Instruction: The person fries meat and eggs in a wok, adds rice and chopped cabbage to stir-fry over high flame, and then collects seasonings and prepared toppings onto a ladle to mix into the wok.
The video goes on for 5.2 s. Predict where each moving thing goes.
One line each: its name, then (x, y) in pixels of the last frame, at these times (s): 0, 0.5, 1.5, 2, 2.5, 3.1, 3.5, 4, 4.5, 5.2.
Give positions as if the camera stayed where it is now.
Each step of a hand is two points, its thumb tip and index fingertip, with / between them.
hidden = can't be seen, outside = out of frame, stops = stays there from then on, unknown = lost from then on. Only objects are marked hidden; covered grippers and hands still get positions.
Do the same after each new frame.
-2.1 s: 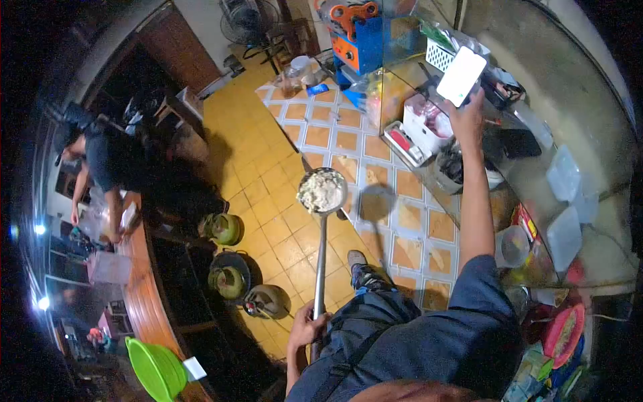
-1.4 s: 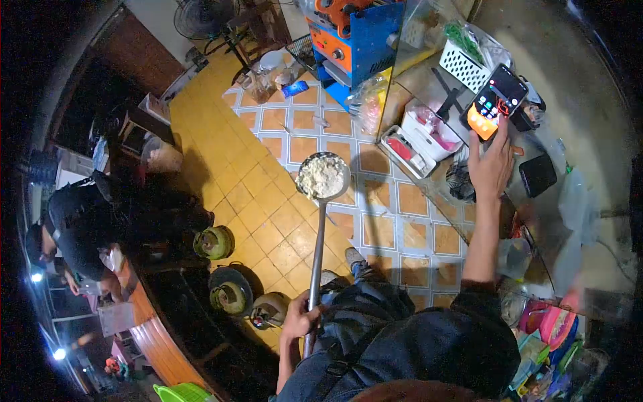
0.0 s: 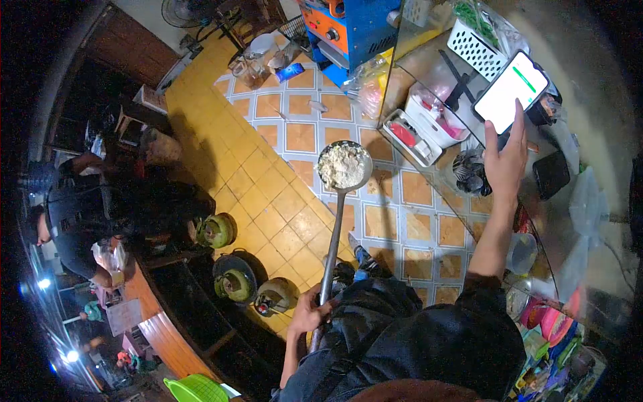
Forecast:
long-handled metal ladle: (340, 208) (357, 226) (456, 337) (470, 327) (485, 338) (508, 332) (513, 329) (515, 333) (515, 331) (514, 345)
small metal chili spoon: hidden hidden hidden hidden (532, 309) (533, 318) (529, 323) (538, 318) (524, 324) (531, 328)
left hand: (335, 300)/(333, 288) (341, 319)/(339, 305) (398, 379)/(406, 365) (424, 377)/(428, 365) (445, 388)/(444, 380) (475, 378)/(472, 370) (482, 374)/(479, 365) (485, 374)/(481, 368) (483, 373)/(480, 369) (480, 385)/(476, 383)
right hand: (492, 120)/(519, 98) (509, 182)/(532, 166) (504, 335)/(504, 333) (538, 321)/(541, 318) (539, 310)/(539, 309) (538, 320)/(538, 318) (532, 330)/(532, 326) (540, 324)/(541, 321) (529, 330)/(528, 326) (535, 333)/(535, 329)

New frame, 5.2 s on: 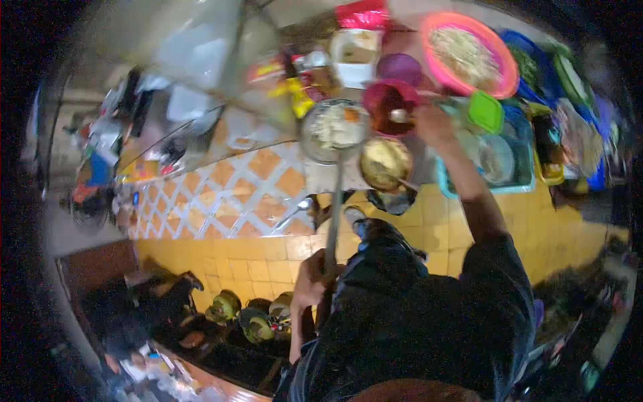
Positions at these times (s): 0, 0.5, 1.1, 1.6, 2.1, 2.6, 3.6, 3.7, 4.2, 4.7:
long-handled metal ladle: (339, 173) (441, 210) (541, 178) (550, 185) (550, 194) (544, 165) (550, 176) (553, 179) (577, 155) (601, 135)
dark sauce bottle with orange cap: (554, 147) (561, 157) (573, 141) (574, 151) (574, 156) (560, 155) stops
left hand: (343, 267)/(335, 267) (447, 303)/(439, 301) (529, 267)/(523, 254) (537, 262)/(530, 247) (534, 265)/(527, 252) (549, 240)/(540, 236) (553, 246)/(545, 240) (556, 245)/(548, 240) (578, 224)/(572, 222) (609, 186)/(603, 182)
right hand: (418, 112)/(416, 110) (553, 156)/(573, 157) (577, 154)/(577, 129) (581, 154)/(577, 141) (579, 164)/(577, 145) (574, 145)/(572, 138) (556, 109)/(550, 99) (557, 112)/(551, 100) (559, 125)/(557, 105) (601, 170)/(602, 165)

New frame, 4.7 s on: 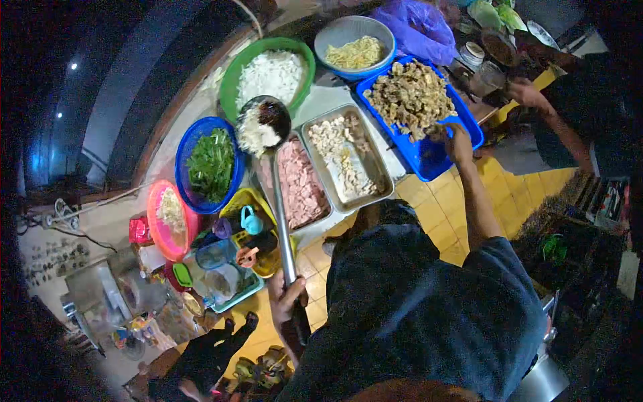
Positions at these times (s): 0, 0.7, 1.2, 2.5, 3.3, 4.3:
long-handled metal ladle: (275, 181) (350, 140) (361, 152) (381, 153) (370, 151) (364, 147)
left hand: (302, 278)/(297, 272) (341, 243)/(333, 240) (343, 240)/(334, 237) (357, 237)/(347, 234) (348, 238)/(341, 235) (349, 235)/(340, 234)
right hand: (446, 132)/(443, 122) (419, 128)/(424, 119) (425, 134)/(428, 127) (450, 117)/(448, 112) (451, 139)/(448, 132) (424, 124)/(422, 120)

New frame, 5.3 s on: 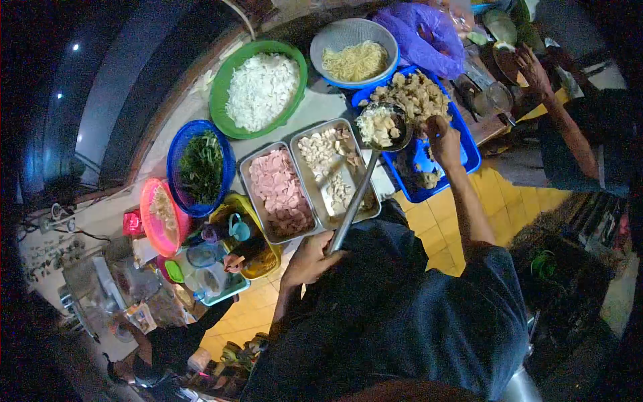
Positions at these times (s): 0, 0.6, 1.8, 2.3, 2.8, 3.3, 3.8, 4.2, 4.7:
long-handled metal ladle: (370, 169) (369, 167) (362, 172) (362, 173) (369, 177) (362, 179) (281, 306) (281, 395) outside
handful of cooked meat pieces: hidden hidden hidden (421, 128) (388, 134) (376, 132) (249, 275) (259, 398) outside
left hand: (343, 251)/(338, 244) (345, 251)/(337, 245) (339, 258)/(330, 257) (341, 260)/(332, 258) (344, 258)/(337, 256) (343, 269)/(340, 262) (321, 364)/(314, 347) (319, 397)/(317, 391) outside
right hand: (424, 122)/(429, 120) (435, 109)/(433, 100) (432, 136)/(428, 126) (421, 131)/(423, 123) (399, 134)/(397, 126) (429, 106)/(423, 96) (349, 190)/(342, 177) (302, 374)/(298, 373) outside

